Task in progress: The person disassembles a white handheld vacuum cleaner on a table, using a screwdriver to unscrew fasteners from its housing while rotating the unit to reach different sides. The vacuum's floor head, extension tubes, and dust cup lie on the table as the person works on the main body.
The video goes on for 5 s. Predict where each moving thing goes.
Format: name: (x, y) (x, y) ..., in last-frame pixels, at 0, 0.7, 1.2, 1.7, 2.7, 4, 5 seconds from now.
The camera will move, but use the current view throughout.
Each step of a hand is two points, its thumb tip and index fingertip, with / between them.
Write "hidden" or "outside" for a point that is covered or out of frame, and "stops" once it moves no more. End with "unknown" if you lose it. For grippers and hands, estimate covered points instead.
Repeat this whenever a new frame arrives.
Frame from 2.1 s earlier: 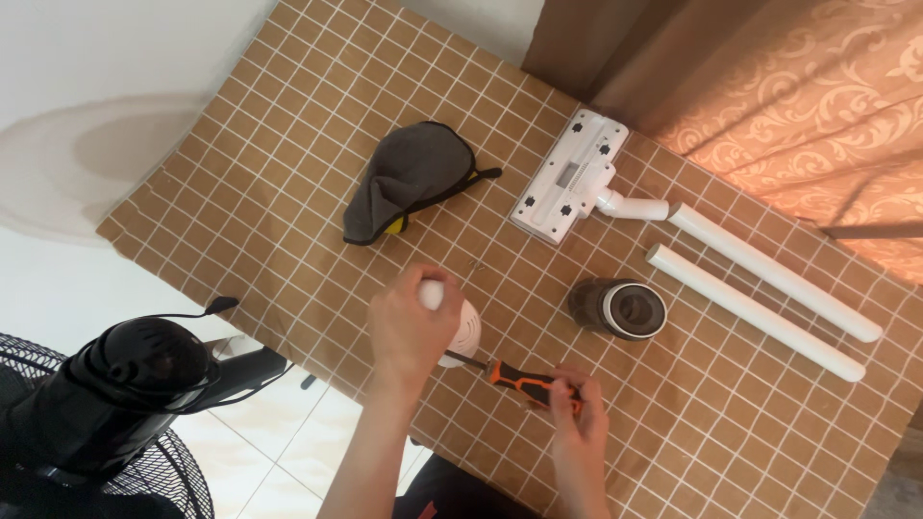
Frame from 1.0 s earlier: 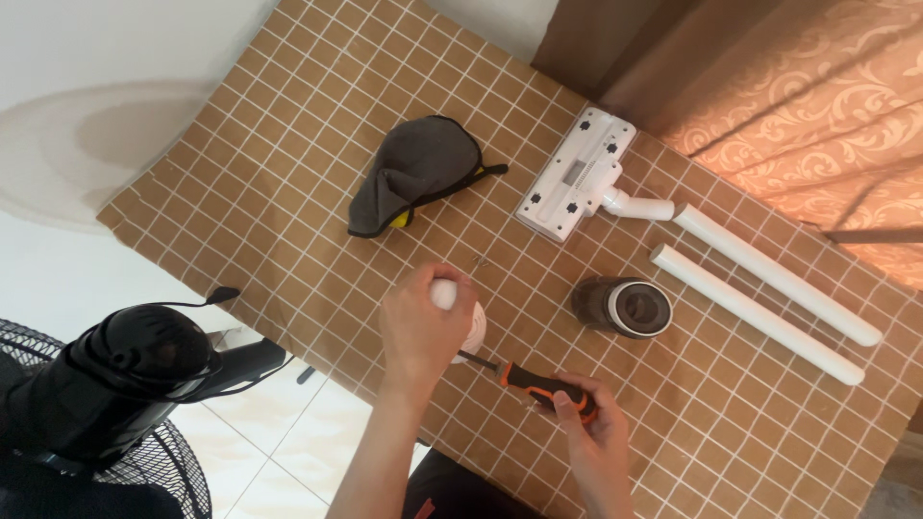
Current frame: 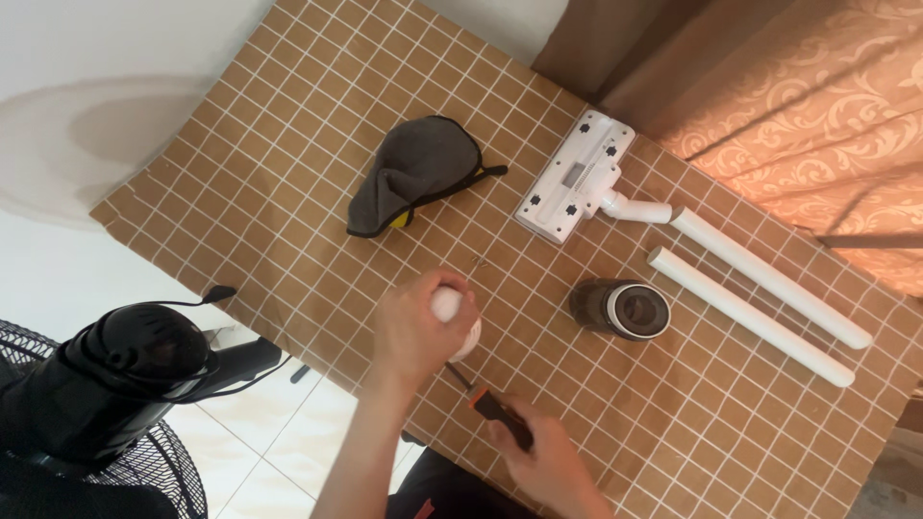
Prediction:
white handheld vacuum body: (459, 324) (449, 327) (448, 332) (449, 330) (455, 321) (457, 323) (389, 320)
orange and black screwdriver: (487, 405) (475, 414) (466, 426) (473, 435) (477, 404) (501, 392) (533, 371)
left hand: (471, 293)/(463, 286) (445, 308)/(436, 295) (444, 322)/(434, 306) (454, 326)/(443, 306) (464, 301)/(454, 292) (465, 288)/(458, 278) (310, 288)/(320, 297)
right hand: (492, 427)/(492, 405) (479, 428)/(474, 404) (471, 425)/(461, 419) (480, 424)/(459, 433) (469, 422)/(474, 404) (497, 412)/(506, 377) (528, 385)/(534, 367)

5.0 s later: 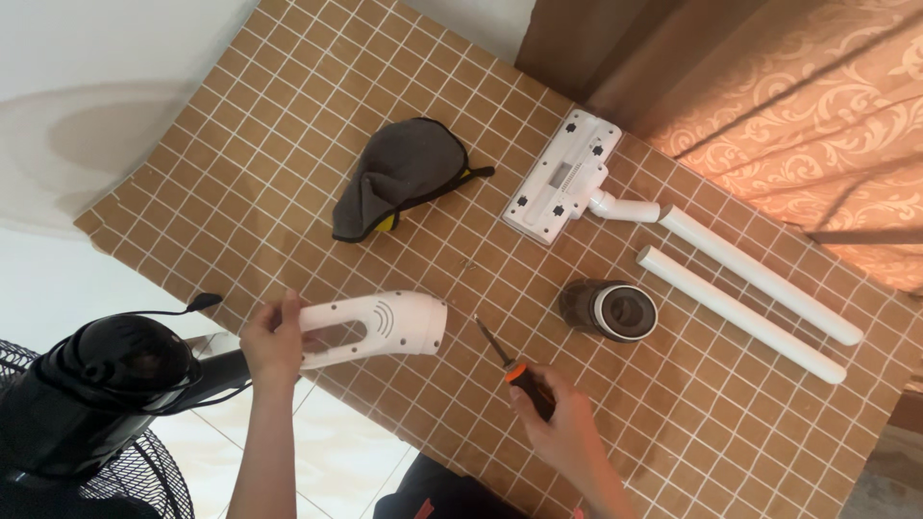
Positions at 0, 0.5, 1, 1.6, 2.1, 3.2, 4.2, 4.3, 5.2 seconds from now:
white handheld vacuum body: (378, 324) (384, 333) (385, 337) (375, 346) (375, 346) (375, 346) (418, 361) (429, 358) (465, 359)
orange and black screwdriver: (519, 375) (509, 368) (502, 371) (489, 367) (498, 358) (517, 363) (489, 372) (505, 372) (567, 389)
left hand: (293, 294)/(305, 304) (333, 306)/(329, 306) (349, 298)/(341, 289) (441, 318)/(444, 303) (464, 304)/(471, 294) (424, 266)/(420, 251) (339, 309)/(355, 311) (337, 310)/(357, 314) (320, 323)/(365, 329)
right hand: (514, 389)/(520, 371) (506, 383)/(509, 366) (501, 382)/(497, 372) (491, 380)/(484, 370) (500, 370)/(493, 367) (515, 374)/(514, 364) (474, 392)/(491, 377) (483, 385)/(496, 367) (546, 388)/(551, 378)

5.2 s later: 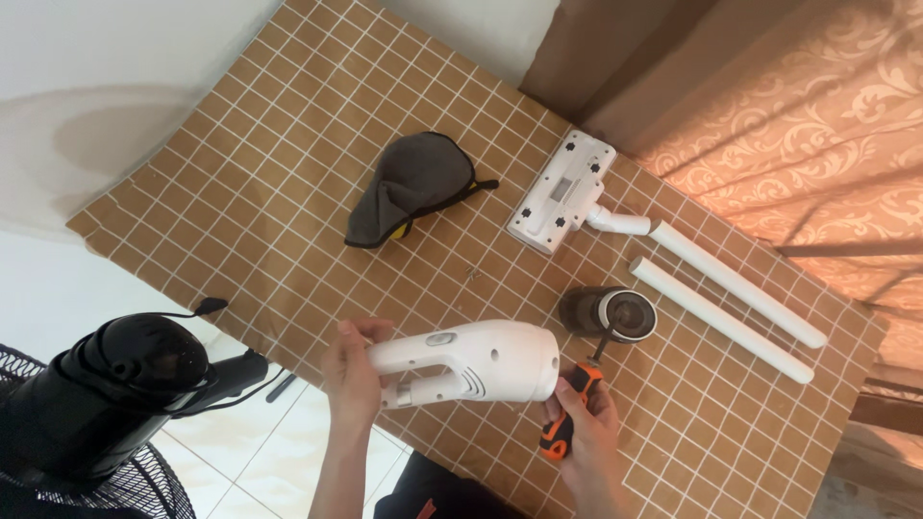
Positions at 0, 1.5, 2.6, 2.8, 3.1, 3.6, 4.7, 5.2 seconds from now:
white handheld vacuum body: (472, 363) (476, 410) (447, 388) (459, 385) (465, 382) (455, 368) (423, 365) (434, 386)
orange and black screwdriver: (578, 386) (569, 410) (511, 485) (514, 480) (519, 478) (516, 456) (517, 452) (516, 463)
left hand: (346, 323)/(386, 330) (487, 478)/(448, 387) (480, 449)/(410, 389) (485, 450)/(416, 385) (485, 454)/(423, 382) (479, 429)/(420, 359) (446, 418)/(392, 356) (472, 443)/(402, 361)
right hand: (559, 386)/(563, 377) (533, 437)/(553, 406) outside/(513, 469) (522, 511)/(510, 486) (532, 504)/(511, 474) (520, 489)/(526, 433) (524, 482)/(524, 445) (530, 465)/(492, 454)

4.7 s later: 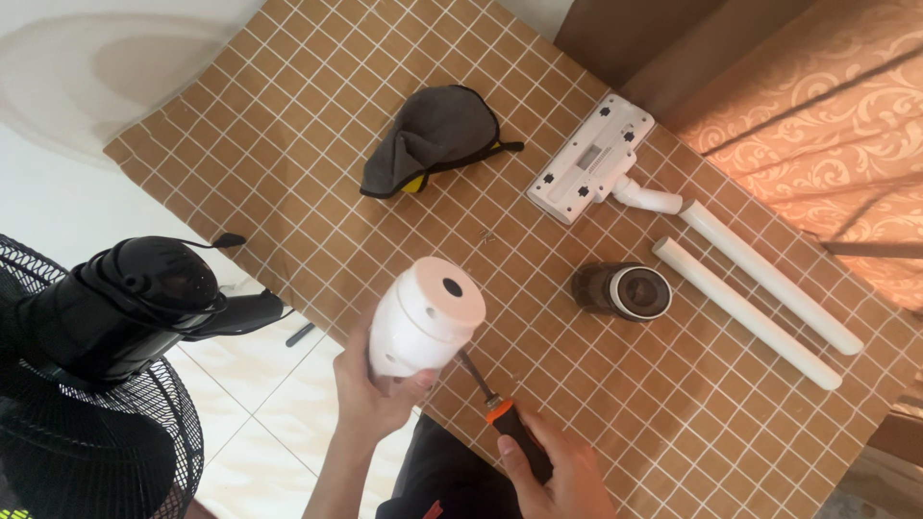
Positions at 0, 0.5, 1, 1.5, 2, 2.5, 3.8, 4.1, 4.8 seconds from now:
white handheld vacuum body: (424, 320) (433, 341) (443, 319) (425, 310) (430, 302) (433, 308) (454, 320) (436, 308) (439, 315)
orange and black screwdriver: (502, 412) (500, 423) (508, 383) (527, 351) (523, 349) (524, 357) (532, 391) (539, 391) (531, 394)
left hand: (431, 368)/(386, 301) (454, 395)/(393, 306) (462, 360)/(405, 295) (454, 343)/(394, 308) (459, 341)/(390, 293) (460, 348)/(388, 299) (475, 368)/(410, 299) (457, 354)/(400, 300) (454, 366)/(406, 301)
right hand: (504, 441)/(510, 407) (512, 425)/(478, 411) (515, 395)/(517, 371) (547, 379)/(562, 359) (536, 379)/(554, 342) (548, 374)/(559, 351) (528, 410)/(543, 383) (540, 415)/(553, 386) (536, 420)/(545, 394)

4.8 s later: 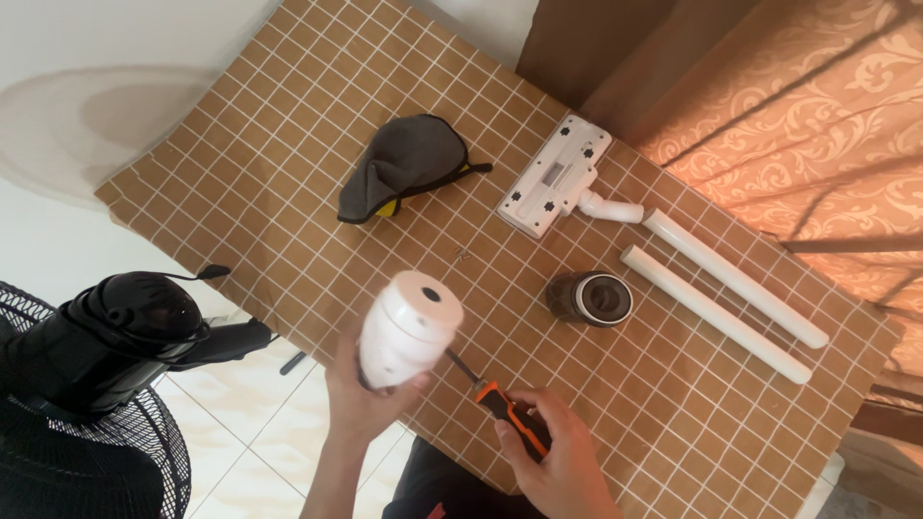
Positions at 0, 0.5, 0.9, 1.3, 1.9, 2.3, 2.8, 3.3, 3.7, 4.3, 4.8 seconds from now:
white handheld vacuum body: (408, 330) (424, 331) (401, 328) (404, 336) (416, 361) (410, 380) (401, 413) (377, 429) (399, 426) (370, 386) (348, 347)
orange and black screwdriver: (498, 401) (498, 389) (507, 375) (515, 378) (516, 409) (517, 427) (498, 457) (510, 485) (503, 482) (457, 437) (432, 394)
left hand: (423, 378)/(377, 319) (443, 384)/(375, 311) (433, 365)/(359, 314) (439, 376)/(364, 321) (452, 402)/(377, 340) (452, 427)/(371, 364) (438, 458)/(359, 394) (406, 469)/(362, 416) (430, 474)/(368, 410) (396, 433)/(336, 361) (363, 366)/(341, 342)
right hand: (502, 425)/(511, 400) (503, 414)/(513, 384) (553, 393)/(566, 362) (532, 403)/(560, 365) (569, 414)/(543, 402) (523, 452)/(539, 415) (500, 479)/(520, 447) (520, 515)/(524, 478) (515, 506)/(515, 472) (468, 457)/(473, 410) (462, 455)/(469, 400)

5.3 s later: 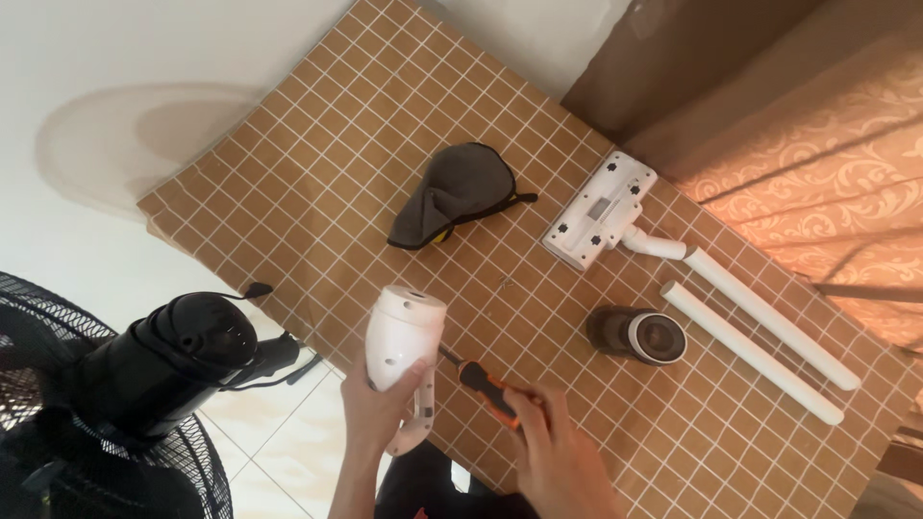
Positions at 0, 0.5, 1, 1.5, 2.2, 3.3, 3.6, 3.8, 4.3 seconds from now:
white handheld vacuum body: (404, 349) (409, 337) (429, 313) (453, 316) (464, 326) (470, 336) (478, 332) (493, 331) (489, 326)
orange and black screwdriver: (482, 383) (489, 364) (510, 365) (522, 379) (518, 392) (522, 415) (520, 415) (529, 427) (524, 413)
left hand: (422, 366)/(400, 349) (431, 353)/(401, 327) (453, 347)/(407, 302) (470, 353)/(418, 292) (477, 372)/(427, 295) (467, 418)/(435, 313) (472, 392)/(446, 304) (479, 400)/(465, 307) (476, 385)/(458, 299)
right hand: (508, 427)/(514, 397) (509, 399)/(531, 374) (527, 397)/(547, 373) (523, 396)/(541, 384) (518, 404)/(524, 395) (521, 433)/(542, 400) (519, 439)/(540, 403) (525, 448)/(546, 417) (518, 436)/(538, 414)

